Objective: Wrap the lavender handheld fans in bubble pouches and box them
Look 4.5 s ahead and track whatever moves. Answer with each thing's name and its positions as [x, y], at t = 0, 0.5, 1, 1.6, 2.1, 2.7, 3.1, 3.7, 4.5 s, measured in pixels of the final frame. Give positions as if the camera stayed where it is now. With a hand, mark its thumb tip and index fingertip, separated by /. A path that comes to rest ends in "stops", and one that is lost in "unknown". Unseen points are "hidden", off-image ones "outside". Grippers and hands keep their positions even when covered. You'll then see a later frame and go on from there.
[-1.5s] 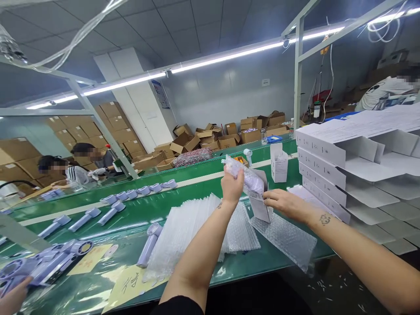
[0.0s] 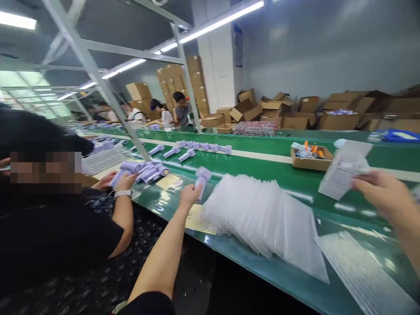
white product box: [344, 170] [385, 178] stops
lavender handheld fan: [201, 181] outside outside outside outside outside outside [398, 235] [332, 198]
bubble pouch: [364, 275] [364, 275] [372, 273] [388, 276] [404, 269] [365, 261] [339, 239] [392, 230] [317, 190]
white product box: outside outside outside outside outside outside outside outside [378, 235]
left hand: [204, 185]/[199, 195] outside outside [381, 304]/outside outside outside [410, 264]/[416, 271] [391, 204]/[382, 189] [308, 175]/[304, 175]
right hand: [344, 178]/[351, 175] outside outside outside outside outside unknown

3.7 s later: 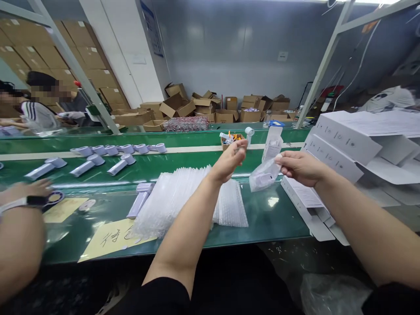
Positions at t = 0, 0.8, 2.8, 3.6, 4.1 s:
lavender handheld fan: [265, 176] [239, 167] hidden hidden hidden
bubble pouch: [265, 175] [234, 166] hidden hidden hidden
white product box: [304, 198] [266, 183] [256, 150] stops
lavender handheld fan: [140, 199] [140, 199] [133, 181] [292, 227] [281, 234]
bubble pouch: hidden hidden [233, 209] [242, 202] [260, 194]
left hand: [255, 158]/[255, 152] [223, 154]/[222, 156] [139, 190]/[130, 192] [241, 221]/[239, 222] [254, 203]/[255, 205]
right hand: [272, 159]/[278, 161] [289, 190]/[277, 188] [246, 164]/[248, 161] [290, 220]/[285, 214] [277, 219]/[271, 213]

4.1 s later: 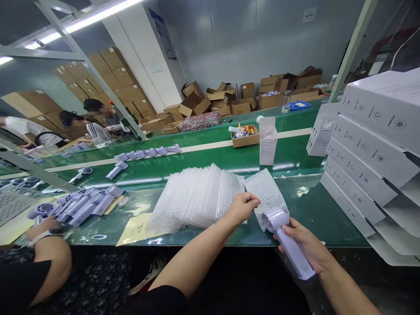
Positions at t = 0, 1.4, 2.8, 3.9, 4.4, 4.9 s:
lavender handheld fan: [289, 242] [295, 248] [293, 198] [228, 169] [244, 159] [270, 160]
bubble pouch: [266, 194] [275, 191] [263, 195] [232, 162] [243, 154] [267, 155]
white product box: [384, 110] [384, 110] [384, 110] [418, 80] [259, 203] [271, 200]
left hand: [258, 204]/[260, 206] [271, 231]/[278, 230] [279, 181]/[277, 182] [210, 143]/[212, 146] [221, 136]/[220, 145] [262, 131]/[262, 131]
right hand: [283, 225]/[279, 217] [292, 230]/[292, 218] [283, 190]/[284, 190] outside/[394, 123] [267, 194]/[264, 182] [275, 191]/[276, 177]

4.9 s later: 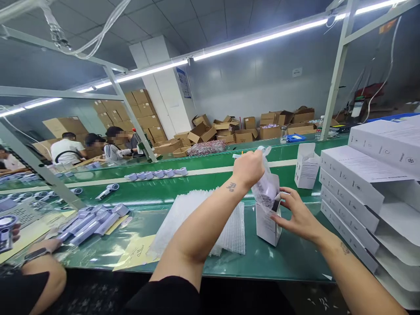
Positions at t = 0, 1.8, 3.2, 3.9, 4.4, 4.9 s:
white product box: [268, 220] hidden [277, 164] stops
left hand: [259, 161]/[259, 161] [179, 216]/[177, 202] [158, 245]/[158, 234] [217, 184]/[218, 173] [264, 168]/[263, 167] [283, 173]/[278, 174]

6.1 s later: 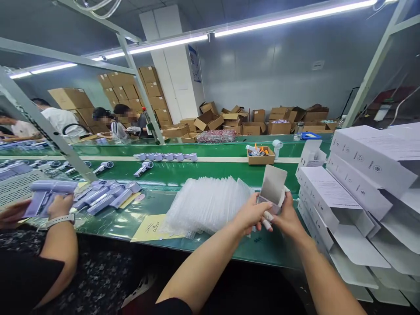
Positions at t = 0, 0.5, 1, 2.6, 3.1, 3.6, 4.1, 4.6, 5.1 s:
white product box: [271, 192] [263, 186] [261, 166] stops
white product box: [325, 194] [325, 194] [328, 190] [273, 207] [269, 197] stops
lavender handheld fan: hidden hidden hidden hidden [163, 190] [159, 193] [255, 250] [279, 278] [275, 287]
bubble pouch: hidden hidden hidden hidden hidden hidden hidden [245, 194] [245, 206]
left hand: [271, 205]/[266, 199] [255, 244]/[250, 226] [327, 213]/[313, 200] [263, 200]/[256, 208] [181, 195]/[184, 198] [165, 194]/[166, 200] [243, 222]/[242, 229] [247, 213]/[247, 216] [243, 226]/[242, 229]
right hand: [267, 211]/[283, 189] [260, 198]/[265, 184] [272, 229]/[267, 217] [266, 232]/[276, 214] [265, 242]/[272, 233] unknown

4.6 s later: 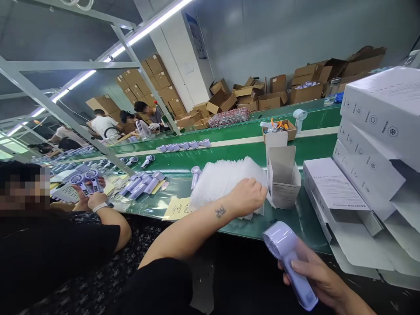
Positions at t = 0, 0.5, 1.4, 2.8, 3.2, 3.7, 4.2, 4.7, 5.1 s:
white product box: [283, 179] [283, 179] [283, 179] [283, 179] [283, 179] [283, 179] [283, 179] [283, 179] [279, 190]
lavender handheld fan: [291, 262] [285, 271] [294, 276] [291, 291] [296, 289] [302, 303] [275, 281] [262, 279] [262, 150]
bubble pouch: [255, 177] [255, 189] [257, 202] [269, 223] [269, 224] [258, 232] [286, 286] [269, 268] [265, 150]
left hand: [257, 196]/[258, 198] [252, 209]/[252, 212] [260, 251]/[271, 250] [263, 249]/[265, 243] [277, 279]/[278, 268] [287, 268]/[293, 266] [262, 257]/[261, 242] [250, 228]/[247, 217] [236, 137]/[231, 139]
right hand: [293, 261]/[277, 238] [292, 275]/[274, 257] [285, 258]/[279, 233] [283, 266]/[286, 268] [287, 268]/[292, 256] [291, 265]/[288, 272] unknown

